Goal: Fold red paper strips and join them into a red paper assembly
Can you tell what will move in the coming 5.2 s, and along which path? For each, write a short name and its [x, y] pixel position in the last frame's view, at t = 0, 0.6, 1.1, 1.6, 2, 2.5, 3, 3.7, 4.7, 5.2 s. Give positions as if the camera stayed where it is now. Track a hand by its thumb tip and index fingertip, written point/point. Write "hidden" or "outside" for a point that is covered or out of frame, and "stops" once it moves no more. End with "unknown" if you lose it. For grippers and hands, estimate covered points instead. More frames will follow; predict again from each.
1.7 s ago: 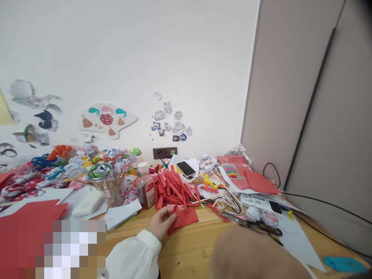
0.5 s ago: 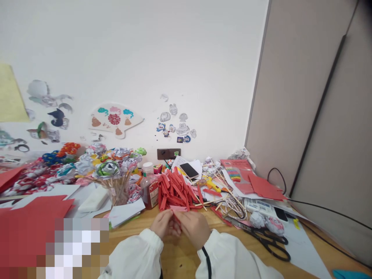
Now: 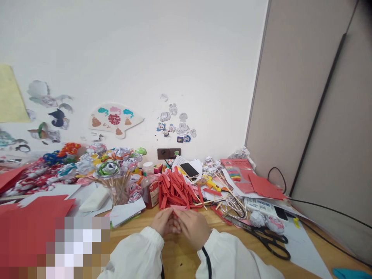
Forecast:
red paper sheet: [176, 219] [181, 215] [179, 215] [184, 218] [187, 219] [188, 218] [181, 218] [181, 218] [188, 217] [184, 224]
left hand: [176, 208]/[176, 214] [180, 208]/[180, 215] [176, 208]/[175, 211] [188, 228]/[194, 217] [180, 216]/[186, 212] [178, 227]/[182, 213] [178, 225]/[181, 220] [179, 222]/[182, 222] [179, 223]/[181, 222] [186, 219]/[186, 219]
right hand: [181, 221]/[173, 209] [185, 208]/[184, 212] [186, 208]/[180, 210] [187, 207]/[186, 208] [207, 192]/[202, 195] [213, 187]/[209, 182] [185, 221]/[185, 221] [181, 221]/[185, 221] [211, 210]/[214, 212] [190, 224]/[189, 223]

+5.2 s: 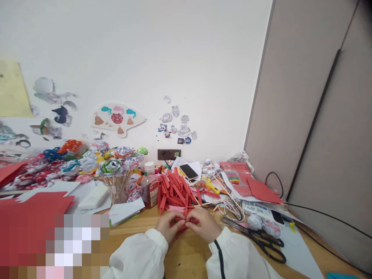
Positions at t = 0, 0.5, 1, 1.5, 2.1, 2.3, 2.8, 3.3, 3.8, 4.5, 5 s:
red paper sheet: [183, 225] [182, 221] [180, 221] [177, 221] [174, 221] [181, 221] [184, 221] [185, 222] [180, 226] [181, 221] [180, 219]
left hand: [185, 220]/[185, 220] [181, 215]/[177, 216] [175, 209]/[176, 205] [174, 207]/[170, 200] [172, 205]/[170, 206] [174, 207]/[172, 208] [175, 211]/[174, 212] [179, 214]/[179, 216] [183, 235]/[185, 224] [177, 226]/[181, 228] [180, 214]/[179, 207]
right hand: [188, 225]/[187, 224] [191, 215]/[190, 216] [190, 218]/[189, 215] [183, 218]/[186, 219] [169, 181]/[175, 182] [185, 191]/[185, 192] [213, 192]/[212, 194] [194, 194]/[194, 200] [170, 179]/[176, 182] unknown

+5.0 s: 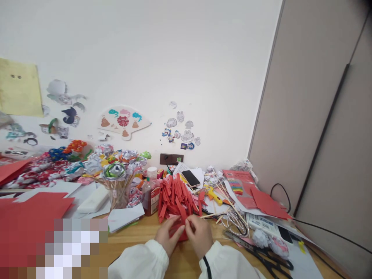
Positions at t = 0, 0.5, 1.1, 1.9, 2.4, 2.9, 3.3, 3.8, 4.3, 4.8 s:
red paper sheet: [181, 229] [180, 226] [180, 236] [180, 238] [179, 238] [179, 239] [179, 242] [186, 231] [189, 230] [187, 240]
left hand: [182, 224]/[181, 215] [181, 221]/[181, 217] [185, 225]/[184, 231] [187, 228]/[183, 232] [186, 227]/[182, 232] [186, 226]/[183, 233] [186, 227]/[184, 236] [187, 227]/[185, 236] [187, 228]/[185, 236] [190, 236]/[188, 236]
right hand: [189, 221]/[187, 225] [182, 222]/[182, 228] [185, 220]/[186, 224] [186, 219]/[187, 227] [187, 218]/[188, 227] [187, 220]/[188, 228] [184, 223]/[185, 229] [188, 219]/[188, 224] [194, 212]/[194, 220] [191, 215]/[193, 228]

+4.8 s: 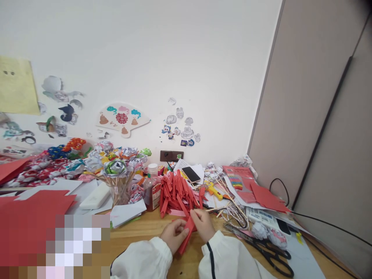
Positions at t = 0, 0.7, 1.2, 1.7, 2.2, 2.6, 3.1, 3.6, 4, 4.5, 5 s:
red paper sheet: [188, 233] [184, 222] [182, 228] [182, 227] [180, 230] [182, 233] [193, 238] [194, 241] [193, 244] [191, 247] [189, 247]
left hand: [191, 229]/[189, 230] [182, 222]/[187, 215] [184, 220]/[187, 225] [185, 220]/[186, 224] [185, 218]/[185, 225] [183, 215]/[186, 224] [184, 217]/[184, 225] [185, 218]/[183, 228] [185, 218]/[182, 228] [186, 224]/[181, 228] [187, 224]/[180, 229]
right hand: [191, 210]/[194, 222] [189, 211]/[186, 220] [186, 217]/[187, 222] [185, 218]/[188, 224] [186, 217]/[188, 225] [189, 216]/[191, 225] [188, 219]/[189, 224] [188, 222]/[188, 227] [188, 223]/[188, 228] [187, 222]/[187, 228] [187, 219]/[187, 225]

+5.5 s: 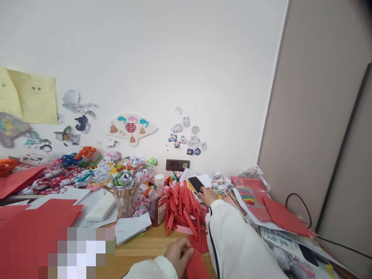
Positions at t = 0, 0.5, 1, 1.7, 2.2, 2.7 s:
red paper sheet: [196, 263] [196, 250] [197, 247] [196, 261] [198, 273] [199, 275]
right hand: [201, 192]/[201, 187] [208, 191]/[203, 185] [208, 194]/[205, 187] [197, 219]/[191, 214] [194, 245]/[194, 251] [195, 246]/[196, 254]

